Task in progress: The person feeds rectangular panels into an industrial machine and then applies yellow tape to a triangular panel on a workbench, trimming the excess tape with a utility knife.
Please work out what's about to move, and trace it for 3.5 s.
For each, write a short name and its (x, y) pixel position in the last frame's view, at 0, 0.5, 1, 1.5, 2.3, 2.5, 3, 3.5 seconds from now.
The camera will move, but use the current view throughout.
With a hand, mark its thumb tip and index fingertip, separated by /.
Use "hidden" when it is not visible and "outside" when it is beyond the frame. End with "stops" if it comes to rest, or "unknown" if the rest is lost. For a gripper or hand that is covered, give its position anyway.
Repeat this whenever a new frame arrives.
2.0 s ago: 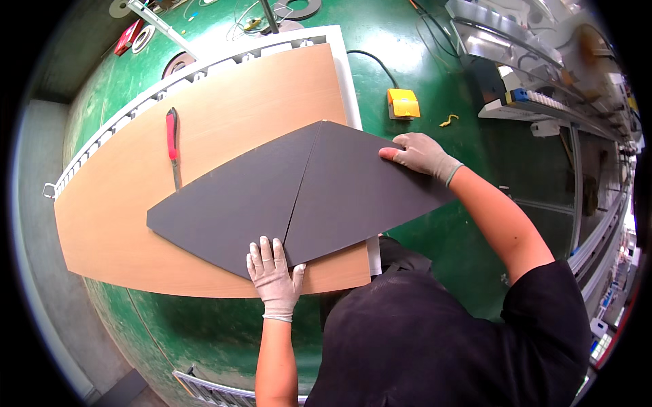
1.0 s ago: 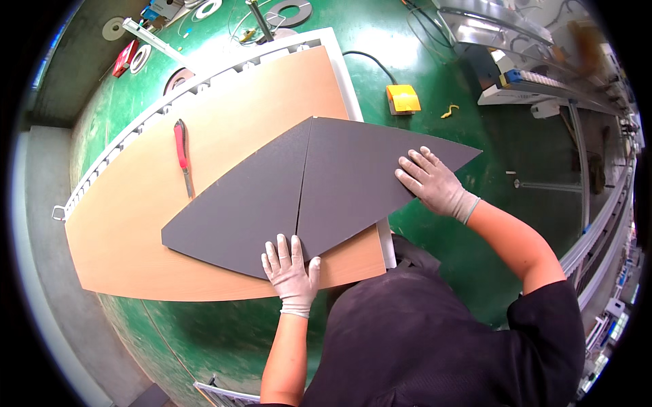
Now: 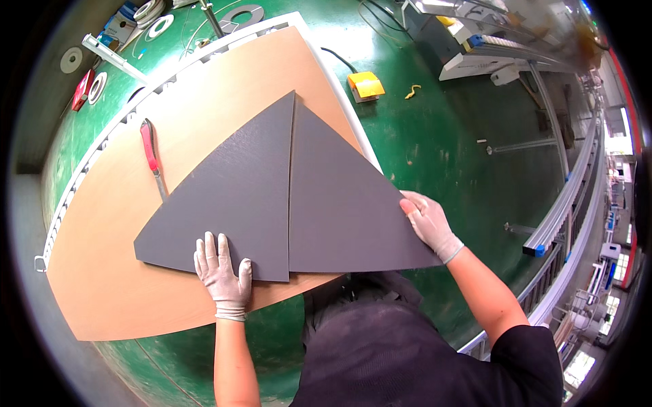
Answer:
dark gray panel with blunt tip: (234, 203) (232, 201) (231, 200) (217, 202) (220, 208) (215, 211) (218, 208) (209, 200)
dark gray pointed triangular panel: (344, 212) (339, 202) (340, 198) (346, 191) (352, 196) (344, 188) (335, 196) (330, 208)
left hand: (245, 259)/(219, 235) (242, 264)/(218, 240) (248, 264)/(225, 241) (307, 243)/(278, 208) (303, 230)/(278, 201) (295, 225)/(276, 200) (279, 208)/(257, 205) (272, 216)/(251, 212)
right hand: (405, 202)/(400, 195) (394, 198)/(395, 182) (371, 193)/(381, 162) (369, 183)/(378, 154) (453, 168)/(447, 162) (443, 182)/(435, 174) (374, 175)/(352, 149) (324, 184)/(299, 151)

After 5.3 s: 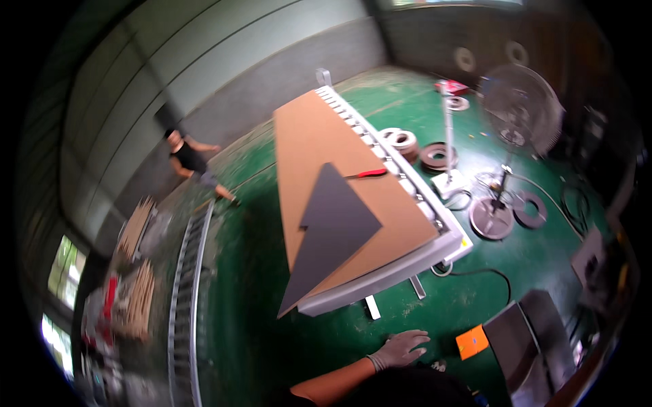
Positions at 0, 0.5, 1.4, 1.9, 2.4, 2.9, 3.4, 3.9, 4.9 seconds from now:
roll of yellow tape: hidden (420, 309) (355, 228) (371, 251) (350, 247) (359, 217) (387, 224) (393, 195) (398, 191)
strip of yellow tape: hidden hidden hidden hidden hidden (326, 234) (333, 235) (321, 207) (312, 219)
left hand: (423, 350)/(427, 338) (397, 299)/(419, 297) (344, 236)/(349, 232) (354, 260)/(358, 263) (336, 259)/(343, 265) (300, 236)/(299, 239) (280, 233)/(280, 236) (249, 184)/(247, 182) (261, 199)/(256, 195)
right hand: (592, 296)/(597, 293) (444, 311)/(438, 312) (362, 243)/(361, 236) (377, 261)/(368, 250) (358, 254)/(345, 239) (371, 241)/(359, 224) (382, 236)/(385, 229) (396, 197)/(396, 204) (359, 241)/(356, 240)

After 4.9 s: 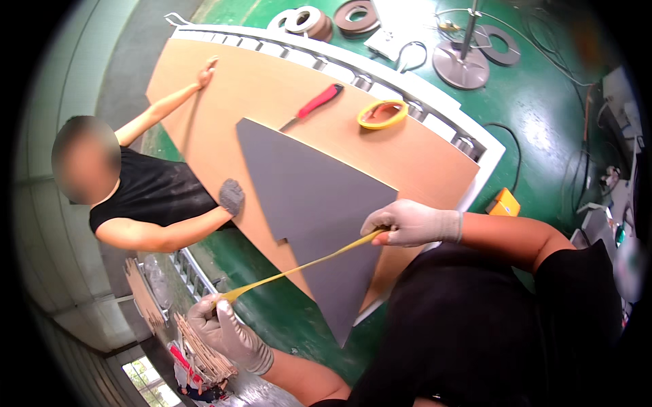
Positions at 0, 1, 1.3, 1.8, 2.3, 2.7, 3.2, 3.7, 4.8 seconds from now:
strip of yellow tape: (301, 268) (336, 248) (337, 248) (334, 255) (324, 242) (325, 229) (322, 221) (326, 220) (341, 217)
left hand: (221, 304)/(210, 301) (298, 267)/(294, 267) (301, 263)/(295, 263) (295, 260)/(294, 260) (288, 257)/(283, 258) (287, 250)/(283, 251) (284, 240)/(282, 242) (291, 235)/(288, 240) (378, 236)/(343, 209)
right hand: (378, 241)/(372, 235) (413, 205)/(420, 205) (425, 208)/(429, 206) (424, 213)/(422, 208) (401, 210)/(411, 211) (398, 205)/(407, 201) (392, 202)/(399, 198) (397, 198)/(406, 187) (417, 200)/(415, 192)

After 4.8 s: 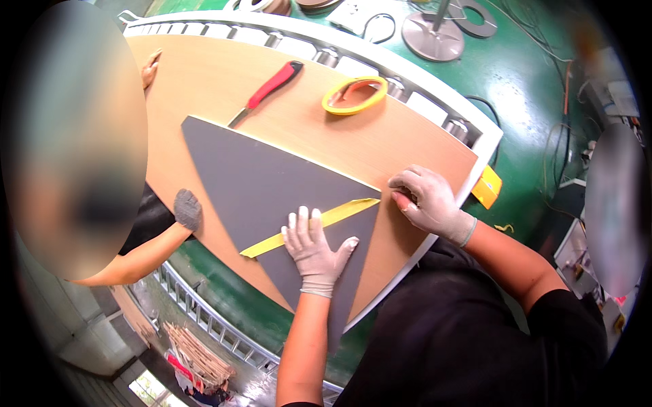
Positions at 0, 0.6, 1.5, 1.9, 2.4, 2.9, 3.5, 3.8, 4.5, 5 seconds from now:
strip of yellow tape: (311, 225) (286, 234) (303, 221) stops
left hand: (356, 238)/(312, 212) (351, 218)/(327, 196) (268, 228)/(244, 220) (253, 234)/(232, 226) (251, 233)/(231, 224) (319, 216)/(286, 202) (387, 195)/(363, 182) (376, 181)/(350, 167) (395, 184)/(367, 168) (403, 183)/(375, 169)
right hand: (399, 197)/(396, 188) (334, 235)/(329, 236) (283, 256)/(296, 258) (324, 207)/(316, 167) (303, 208)/(295, 171) (398, 281)/(387, 258) (621, 259)/(630, 251) unknown

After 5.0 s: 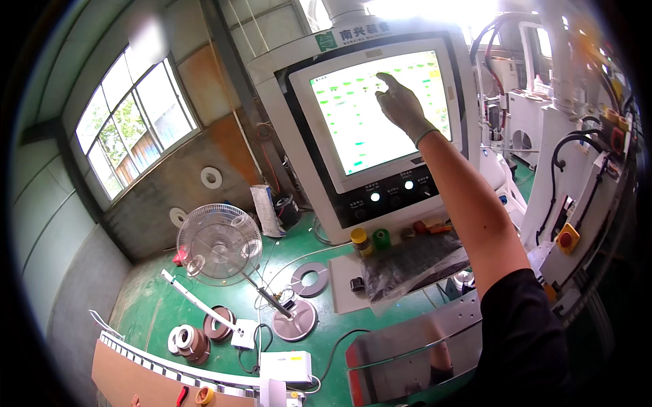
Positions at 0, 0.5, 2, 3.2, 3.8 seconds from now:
right hand: (379, 94)/(383, 75) (311, 290)/(303, 281) outside outside outside

